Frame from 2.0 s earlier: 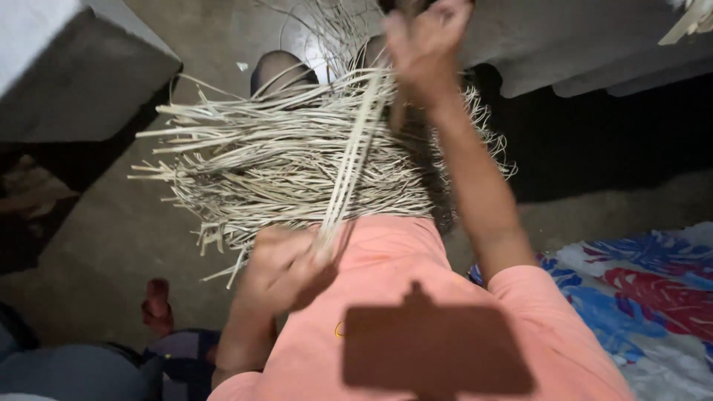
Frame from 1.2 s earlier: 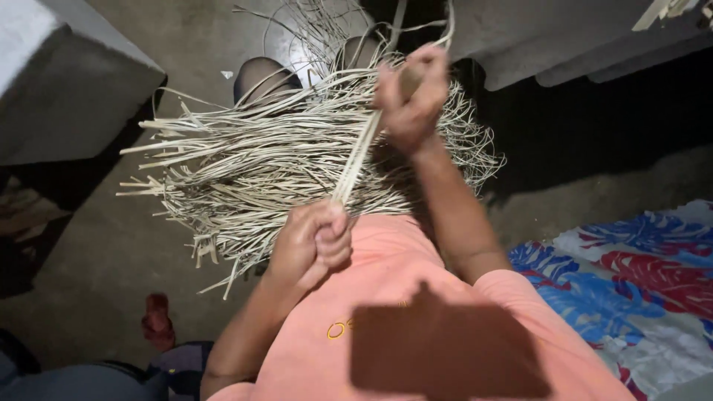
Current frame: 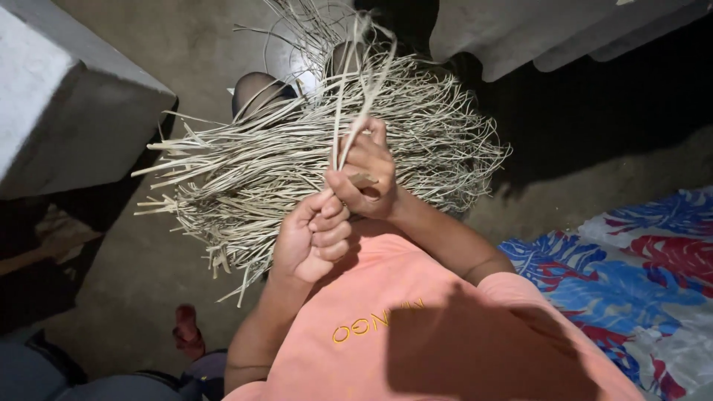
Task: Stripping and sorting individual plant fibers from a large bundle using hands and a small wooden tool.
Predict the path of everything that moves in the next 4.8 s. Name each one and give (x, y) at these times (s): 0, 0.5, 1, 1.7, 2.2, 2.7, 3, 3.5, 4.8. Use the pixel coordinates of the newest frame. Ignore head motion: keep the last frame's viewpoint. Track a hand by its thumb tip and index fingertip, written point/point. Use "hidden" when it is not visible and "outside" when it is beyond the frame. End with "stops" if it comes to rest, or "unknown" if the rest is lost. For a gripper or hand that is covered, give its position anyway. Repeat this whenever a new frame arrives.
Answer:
small flat wooden scraper: (359, 182) (496, 69) (397, 154) (407, 158) (413, 161) (403, 165) (476, 129) (499, 152) (428, 170)
few pale plant fiber strands: (346, 136) (386, 163) (349, 172) (585, 73) hidden hidden hidden hidden hidden
few pale plant fiber strands: hidden hidden hidden hidden (377, 152) (397, 172) (402, 178) (372, 137) (379, 157)
left hand: (325, 191)/(320, 213) (303, 231)/(306, 249) (298, 209)/(307, 196) (236, 163)/(240, 164) (358, 175)/(348, 185) (393, 193)/(376, 211) (321, 253)/(314, 264) (341, 167)/(345, 180) (356, 188)/(335, 207)
right hand: (326, 171)/(328, 182) (489, 45)/(476, 71) (368, 132)/(361, 126) (669, 131)/(642, 109) (402, 125)/(384, 133) (385, 131)/(400, 157) (478, 90)/(468, 118) (487, 134)/(511, 96) (413, 137)/(400, 154)

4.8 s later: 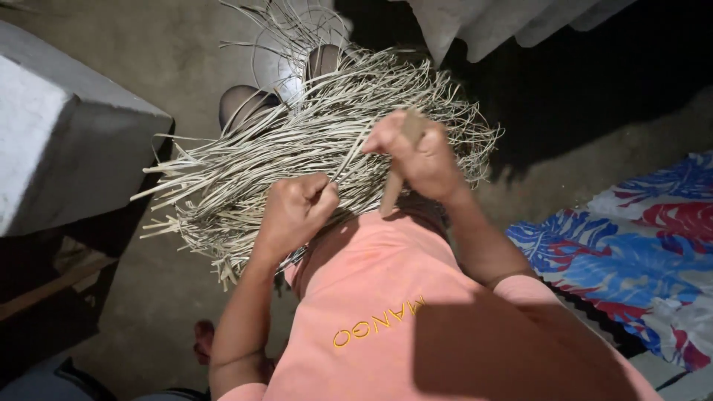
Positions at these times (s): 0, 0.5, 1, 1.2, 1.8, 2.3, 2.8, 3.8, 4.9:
small flat wooden scraper: (400, 163) (387, 169) (383, 156) (419, 118) (390, 157) (386, 160) (444, 114) (366, 171) (355, 181)
few pale plant fiber strands: (352, 156) (361, 169) (371, 172) (372, 174) (359, 173) (379, 164) (392, 166) (369, 171) (359, 187)
left hand: (336, 189)/(317, 210) (351, 191)/(332, 207) (366, 205)/(348, 225) (315, 264)/(307, 276) (329, 214)/(316, 208) (373, 177)/(368, 192) (333, 231)/(338, 240) (360, 194)/(360, 205) (352, 212)/(353, 213)
right hand: (380, 132)/(371, 150) (365, 139)/(350, 140) (362, 124)/(364, 127) (409, 80)/(410, 111) (363, 115)/(370, 115) (361, 121)/(371, 135) (432, 78)/(435, 93) (341, 155)/(366, 172) (333, 161)/(358, 184)

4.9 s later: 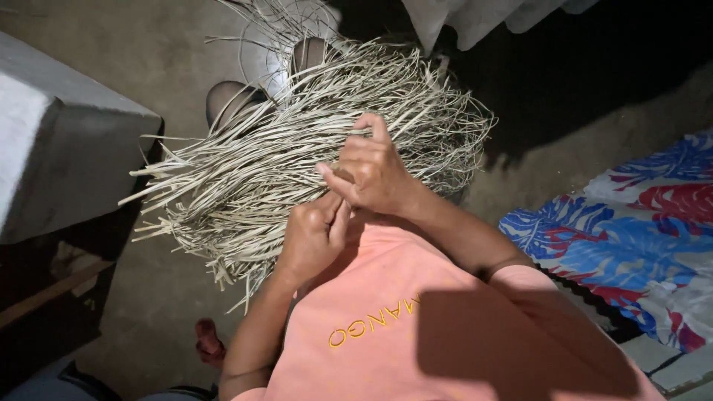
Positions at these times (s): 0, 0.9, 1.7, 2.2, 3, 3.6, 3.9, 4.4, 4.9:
small flat wooden scraper: (346, 178) (368, 196) (365, 190) (453, 91) (424, 99) (340, 195) (427, 101) (301, 198) (366, 133)
few pale plant fiber strands: (351, 184) (347, 198) (339, 199) (356, 170) (358, 175) (331, 203) (353, 178) (296, 217) (300, 204)
left hand: (345, 210)/(346, 211) (332, 202)/(338, 213) (325, 199)/(336, 210) (304, 234)/(309, 249) (297, 268)/(305, 278) (317, 214)/(326, 226) (291, 255)/(306, 266) (304, 218)/(302, 231) (233, 301)/(234, 299)
right hand: (323, 158)/(350, 180) (336, 172)/(346, 184) (337, 168)/(333, 179) (450, 49)/(451, 70) (409, 54)/(440, 57) (306, 166)/(334, 183) (410, 55)/(423, 84) (271, 193)/(296, 197) (337, 91)/(357, 118)

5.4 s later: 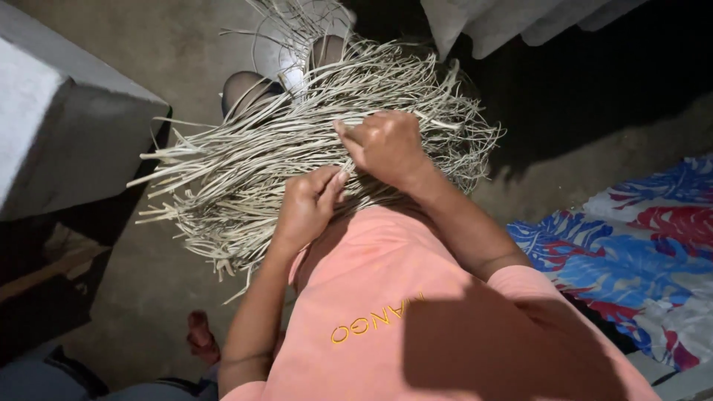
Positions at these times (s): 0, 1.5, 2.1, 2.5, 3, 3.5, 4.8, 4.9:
small flat wooden scraper: (356, 138) (421, 132) (370, 168) (467, 110) (406, 145) (347, 164) (490, 68) (488, 69)
few pale plant fiber strands: (350, 165) (372, 175) (363, 180) (374, 159) (356, 169) (350, 175) (350, 173) (343, 163)
left hand: (340, 179)/(345, 181) (353, 209)/(356, 219) (355, 191)/(352, 201) (328, 214)/(331, 222) (330, 194)/(338, 193) (348, 188)/(349, 193) (309, 200)/(315, 212) (312, 186)/(320, 197)
right hand: (345, 122)/(369, 143) (405, 85)/(430, 107) (349, 154)/(367, 179) (455, 66)/(460, 93) (371, 113)/(403, 138) (324, 147)/(344, 160) (489, 12)/(495, 34) (480, 33)/(478, 43)

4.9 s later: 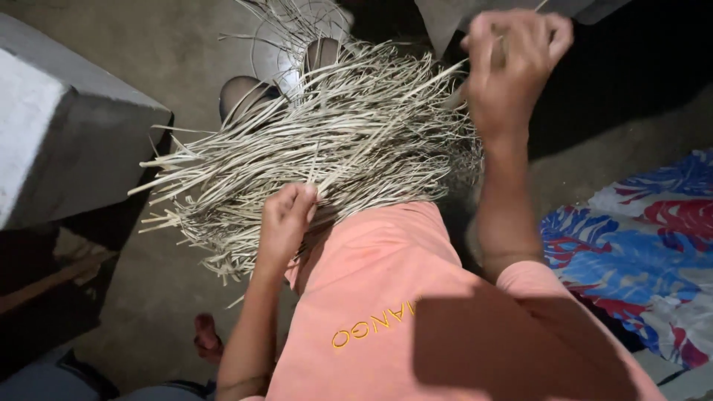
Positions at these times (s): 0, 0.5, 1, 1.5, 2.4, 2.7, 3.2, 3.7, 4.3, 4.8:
small flat wooden scraper: (481, 69) (366, 182) (472, 83) (406, 130) (377, 144) (451, 76) hidden hidden (358, 145) (345, 140)
few pale plant fiber strands: (340, 167) (351, 189) (341, 163) (359, 176) (345, 187) (361, 168) (345, 187) (322, 211) (318, 204) (328, 186)
left hand: (310, 191)/(318, 201) (340, 198)/(346, 204) (310, 216)/(323, 224) (327, 217)/(337, 230) (325, 232)/(322, 229) (290, 234)/(297, 236) (321, 214)/(332, 227) (316, 227)/(315, 229) (285, 259)/(290, 254) (320, 217)/(307, 201)
right hand: (473, 34)/(471, 43) (337, 153)/(354, 170) (475, 43)/(466, 63) (388, 99)/(394, 123) (353, 104)/(352, 105) (433, 45)/(440, 58) (353, 127)/(368, 140) (314, 190)/(323, 188) (330, 109)/(328, 108) (321, 126)/(328, 126)

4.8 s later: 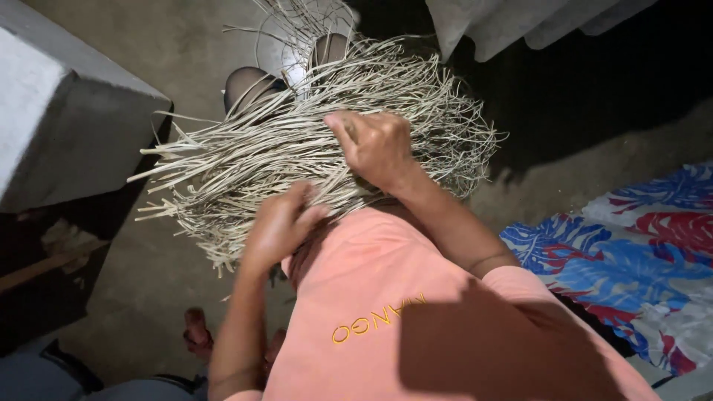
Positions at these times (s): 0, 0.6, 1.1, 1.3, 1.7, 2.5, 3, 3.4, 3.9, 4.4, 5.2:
small flat wooden scraper: (353, 136) (421, 132) (395, 158) (391, 161) (392, 162) (379, 169) (374, 152) (453, 107) (397, 139) (410, 158) (404, 153)
few pale plant fiber strands: (334, 182) (367, 156) (356, 142) (356, 142) (351, 141) (360, 156) (366, 171) (365, 153) (374, 168) (361, 152) (360, 158)
left hand: (324, 212)/(311, 196) (344, 179)/(350, 183) (344, 158)/(359, 165) (345, 158)/(361, 167) (342, 153)/(357, 159) (361, 175)/(359, 176) (362, 182)/(367, 182) (334, 189)/(337, 189) (359, 197)/(359, 204) (343, 179)/(348, 182) (332, 182)/(339, 187)
right hand: (331, 121)/(337, 121) (397, 108)/(392, 108) (358, 147)/(362, 152) (353, 154)/(359, 153) (365, 139)/(366, 149) (355, 143)/(375, 160) (350, 137)/(373, 158) (431, 82)/(437, 100) (383, 100)/(392, 125) (395, 116)/(392, 132) (401, 128)/(384, 120)

